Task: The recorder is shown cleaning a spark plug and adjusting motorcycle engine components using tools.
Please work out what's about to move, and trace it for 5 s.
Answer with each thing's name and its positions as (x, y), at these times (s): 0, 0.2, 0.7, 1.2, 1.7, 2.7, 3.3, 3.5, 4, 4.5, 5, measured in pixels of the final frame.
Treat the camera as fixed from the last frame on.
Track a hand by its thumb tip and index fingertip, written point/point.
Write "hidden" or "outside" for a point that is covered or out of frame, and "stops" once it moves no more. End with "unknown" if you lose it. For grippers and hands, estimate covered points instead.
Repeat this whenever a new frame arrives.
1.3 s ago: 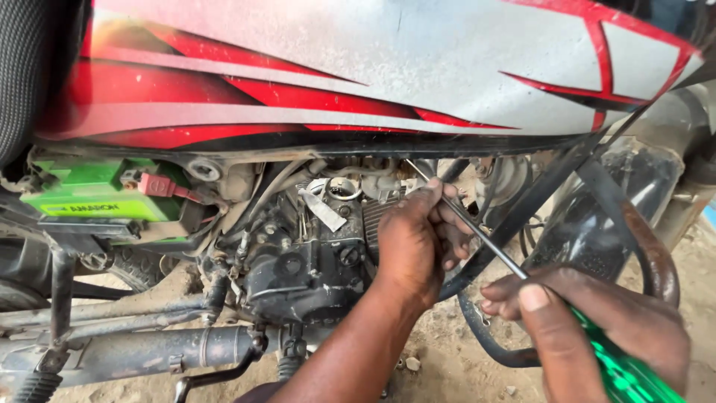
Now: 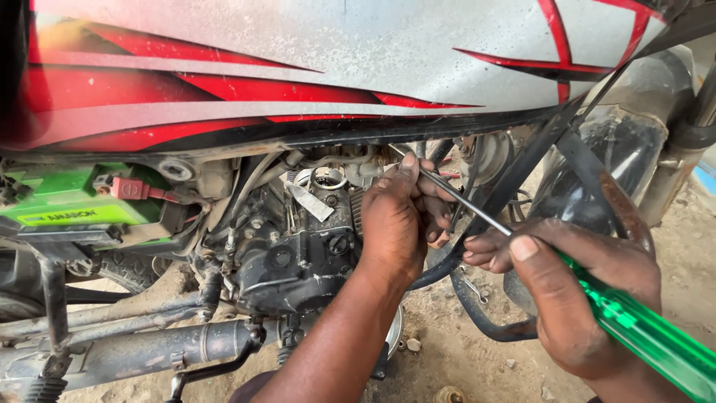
green-handled screwdriver: (565, 264) (567, 264) (564, 262) (557, 257) (596, 224) (565, 272) (563, 278) (560, 271) (550, 278) (549, 287) (541, 285)
left hand: (403, 155)/(429, 167) (403, 154)/(429, 164) (406, 164)/(433, 177) (402, 158)/(429, 168) (403, 162)/(428, 169) (403, 165)/(429, 171) (404, 167)/(429, 173) (409, 177)/(432, 182) (398, 174)/(421, 177) (400, 173)/(423, 180) (398, 171)/(426, 181)
right hand: (525, 236)/(499, 247) (525, 238)/(498, 248) (542, 243)/(518, 264) (533, 228)/(502, 233) (570, 187)/(524, 216) (546, 223)/(495, 219) (532, 233)/(497, 237) (542, 234)/(498, 227) (528, 240)/(492, 245) (541, 249)/(503, 251) (512, 260)/(494, 271)

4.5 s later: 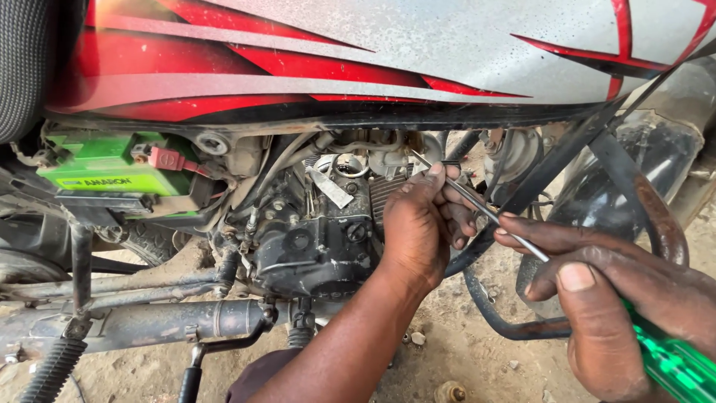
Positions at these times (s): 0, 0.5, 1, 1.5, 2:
green-handled screwdriver: (587, 291) (580, 289) (572, 295) (583, 318) (385, 377)
left hand: (431, 166)/(454, 175) (429, 163)/(456, 176) (432, 159)/(462, 171) (445, 166)/(470, 184) (449, 292)/(440, 291)
right hand: (580, 253)/(535, 253) (552, 260)/(528, 271) (544, 262)/(527, 276) (545, 298)/(541, 296) outside

